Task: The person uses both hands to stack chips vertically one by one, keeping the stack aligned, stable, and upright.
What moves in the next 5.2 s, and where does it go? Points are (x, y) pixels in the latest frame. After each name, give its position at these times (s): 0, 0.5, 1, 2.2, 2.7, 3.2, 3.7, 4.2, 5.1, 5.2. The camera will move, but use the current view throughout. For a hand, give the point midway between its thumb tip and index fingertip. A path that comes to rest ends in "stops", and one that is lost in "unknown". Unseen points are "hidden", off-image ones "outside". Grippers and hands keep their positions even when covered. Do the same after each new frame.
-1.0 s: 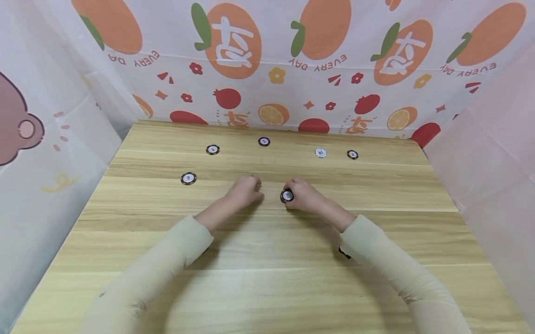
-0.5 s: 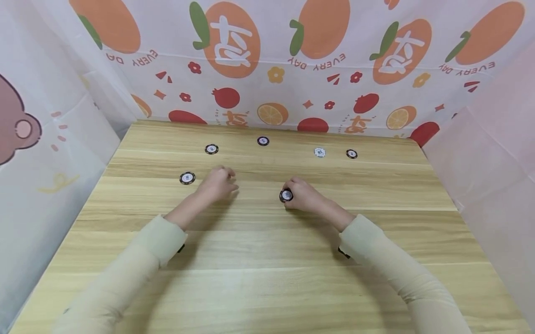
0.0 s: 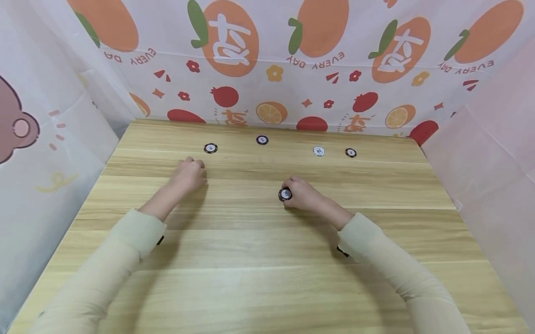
black and white poker chip: (188, 176) (190, 175) (189, 175) (213, 180) (223, 184) (233, 187) (247, 189) (262, 192) (277, 195) (277, 195)
left hand: (190, 174) (178, 175) (175, 176) (201, 184) (213, 188) (222, 192) (235, 193) (250, 195) (262, 199) (264, 198)

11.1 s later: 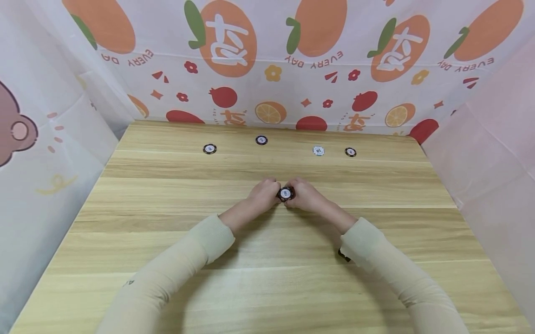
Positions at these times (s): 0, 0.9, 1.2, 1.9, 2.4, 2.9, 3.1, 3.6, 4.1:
brown and white poker chip: (210, 148) (210, 148) (210, 148) (214, 149) (217, 150) (216, 153) (219, 153) (235, 162) (241, 169)
left hand: (264, 198) (244, 185) (222, 158) (203, 148) (202, 152) (202, 156) (205, 158) (223, 163) (231, 172)

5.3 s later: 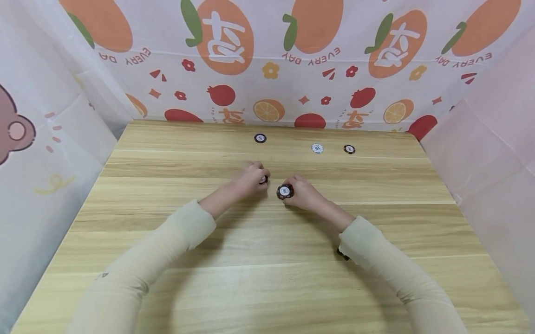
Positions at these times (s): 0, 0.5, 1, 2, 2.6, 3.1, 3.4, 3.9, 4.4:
brown and white poker chip: (262, 179) (275, 185) (281, 188) (287, 190) stops
left hand: (254, 180) (265, 187) (269, 189) (273, 191) (269, 190) (263, 192) stops

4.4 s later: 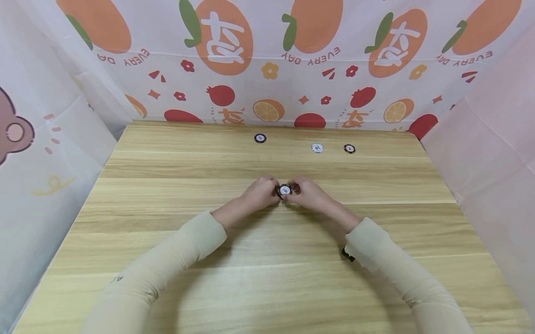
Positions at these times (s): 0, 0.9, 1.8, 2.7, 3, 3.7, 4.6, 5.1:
white poker chip: (317, 148) (317, 148) (315, 148) (315, 148) (315, 149) (315, 153) (313, 161) (306, 167)
right hand: (272, 190) (305, 150) (301, 146) (301, 148) (300, 150) (297, 154) (294, 163) (286, 168)

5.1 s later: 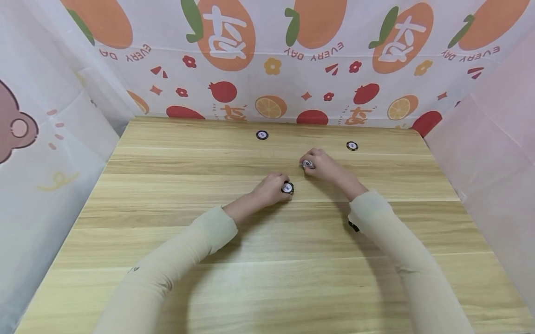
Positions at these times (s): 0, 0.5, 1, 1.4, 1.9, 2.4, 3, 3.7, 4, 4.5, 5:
white poker chip: (308, 164) (304, 169) (300, 171) (298, 175) (297, 177) (292, 183) (287, 187) stops
right hand: (288, 166) (284, 170) (281, 173) (279, 177) (278, 179) (272, 186) (267, 189) (275, 189) stops

